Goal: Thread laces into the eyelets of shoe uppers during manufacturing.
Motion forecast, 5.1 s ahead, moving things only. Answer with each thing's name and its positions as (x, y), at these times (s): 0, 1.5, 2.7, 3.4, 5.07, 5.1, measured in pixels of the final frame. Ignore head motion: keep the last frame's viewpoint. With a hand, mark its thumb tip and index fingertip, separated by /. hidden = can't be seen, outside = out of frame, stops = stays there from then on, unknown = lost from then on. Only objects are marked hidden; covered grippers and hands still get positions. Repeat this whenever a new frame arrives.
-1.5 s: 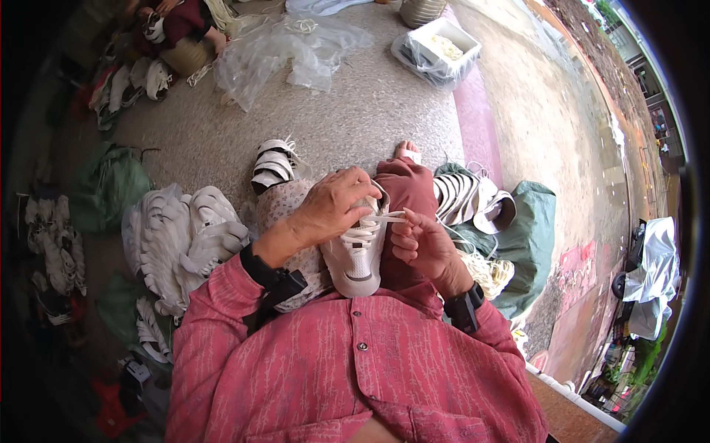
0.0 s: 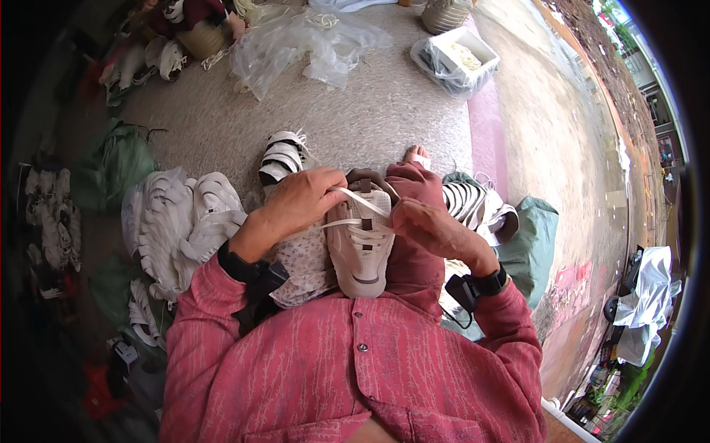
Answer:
white flat shoelace: (357, 208) (300, 208) (371, 223) (372, 229) (381, 224) (382, 224)
left hand: (344, 194)/(339, 188) (167, 187)/(179, 183) (325, 197)/(327, 199) (336, 220)/(334, 218) (354, 227)/(352, 210) (354, 226)/(351, 209)
right hand: (401, 231)/(398, 224) (366, 205)/(369, 182) (440, 182)/(427, 188) (429, 219)/(426, 217) (416, 171)/(413, 170) (413, 176)/(408, 176)

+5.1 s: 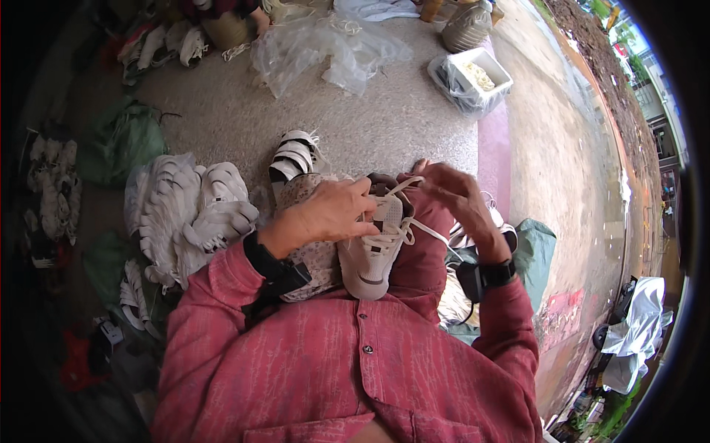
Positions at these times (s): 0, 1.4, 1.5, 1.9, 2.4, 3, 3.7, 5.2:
white flat shoelace: (394, 227) (388, 225) (388, 226) (383, 225) (383, 219) (385, 223) (375, 232) (367, 233)
left hand: (366, 226)/(365, 210) (352, 243)/(348, 236) (350, 246)/(347, 241) (381, 212)/(391, 194) (375, 182)/(380, 198) (351, 201)/(351, 184) (353, 230)/(352, 220) (350, 215)/(349, 214)
right hand: (429, 184)/(423, 184) (438, 235)/(443, 231) (441, 236)/(445, 232) (404, 217)/(401, 219) (422, 219)/(413, 206) (461, 228)/(458, 216) (401, 225)/(399, 217) (374, 221)/(372, 217)

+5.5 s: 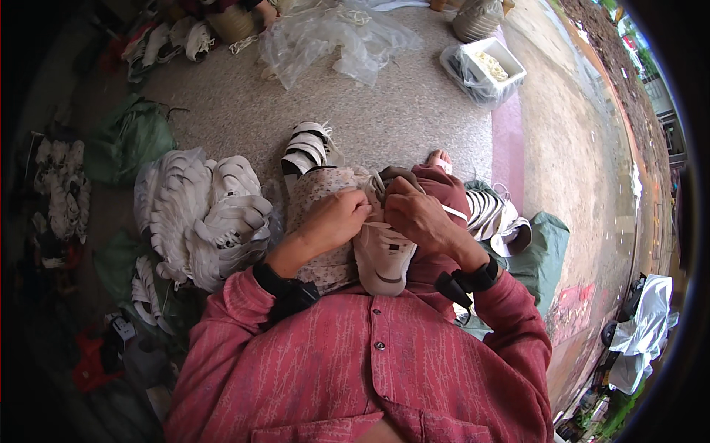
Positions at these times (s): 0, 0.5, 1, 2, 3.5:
left hand: (368, 206)/(359, 208) (372, 198)/(373, 187) (382, 201)/(391, 187) (367, 218)/(370, 210) (367, 243)/(366, 225)
right hand: (391, 215)/(394, 214) (397, 223)/(399, 219) (396, 218)/(396, 214) (393, 220)/(391, 212) (419, 224)/(421, 215)

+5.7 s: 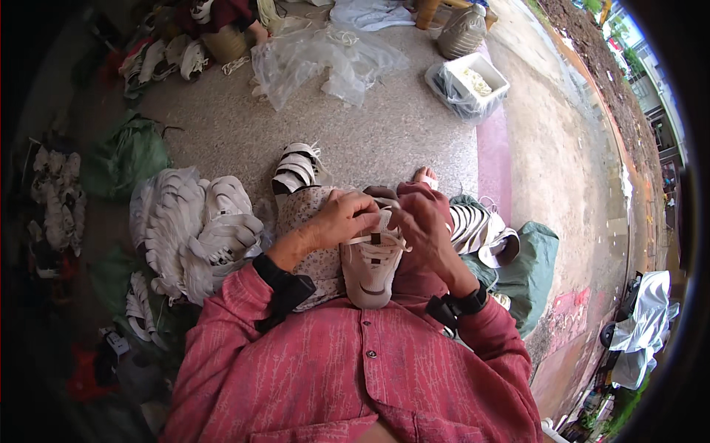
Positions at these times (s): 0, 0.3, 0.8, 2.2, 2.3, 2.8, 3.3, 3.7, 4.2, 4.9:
left hand: (376, 219)/(372, 217) (379, 223)/(385, 197) (389, 215)/(392, 225) (293, 199)/(309, 202) (286, 196)/(302, 196) (262, 194)/(275, 186) (265, 193)/(279, 190) (261, 189)/(273, 184) (300, 198)/(311, 202) (344, 223)/(340, 224)
right hand: (395, 213)/(397, 209) (358, 202)/(343, 180) (411, 222)/(404, 234) (476, 222)/(462, 228) (476, 222)/(463, 224) (490, 235)/(485, 209) (486, 223)/(484, 204) (493, 221)/(486, 212) (492, 218)/(484, 210) (458, 223)/(447, 227)

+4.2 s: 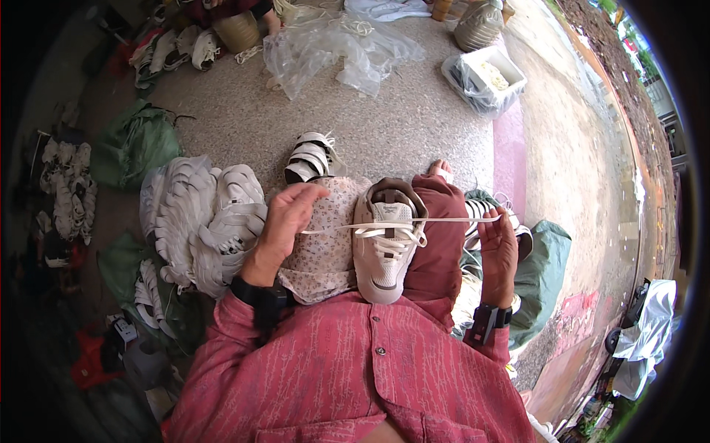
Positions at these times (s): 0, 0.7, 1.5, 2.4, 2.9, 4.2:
white flat shoelace: (389, 229) (391, 232) (405, 237) (403, 236) (399, 237) (394, 227)
left hand: (312, 189)/(324, 194) (357, 216)/(352, 217) (411, 217)/(411, 212) (410, 223)/(413, 218) (413, 220)/(413, 214) (372, 210)/(379, 210)
right hand: (508, 217)/(500, 209) (473, 220)/(462, 224) (431, 228)/(425, 242) (422, 225)/(415, 235) (421, 224)/(418, 235) (433, 216)/(437, 215)

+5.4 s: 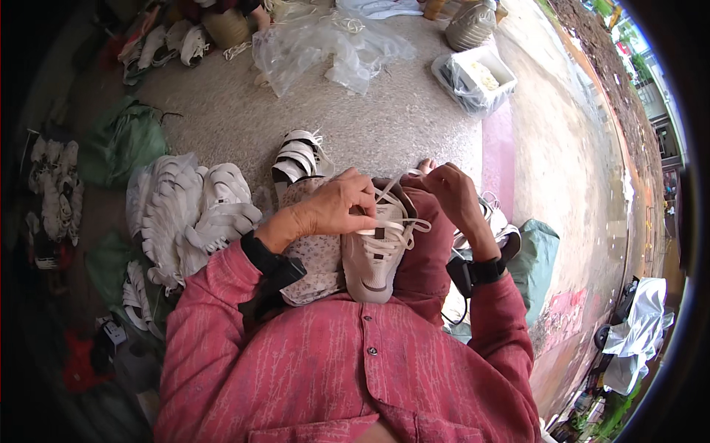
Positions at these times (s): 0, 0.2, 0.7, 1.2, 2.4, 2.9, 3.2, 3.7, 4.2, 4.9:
white shoe upper: (375, 246) (377, 245) (380, 247) (378, 247) (379, 245) (376, 252) (440, 299) (445, 282) (351, 278) hidden
white flat shoelace: (386, 227) (388, 226) (387, 233) (383, 234) (382, 262) (391, 260) hidden hidden hidden hidden
stack of white shoe uppers: hidden hidden hidden hidden hidden hidden (376, 241) (335, 193) (357, 208) (368, 234)
left hand: (374, 226)/(368, 218) (370, 221)/(360, 217) (360, 244)/(355, 233) (359, 243)/(359, 228) (352, 279)/(352, 269) (351, 214)/(353, 202) (378, 209)/(378, 185) (276, 149)/(305, 111) (324, 132)/(341, 132) (390, 178)/(398, 165)
right hand: (435, 175)/(436, 179) (448, 176)/(450, 179) (419, 249)/(420, 238) (415, 252)/(414, 246) (406, 292)/(396, 280) (406, 216)/(401, 189) (464, 289)/(451, 255) (480, 272)/(477, 238) (392, 195)/(393, 180) (397, 184)/(406, 167)

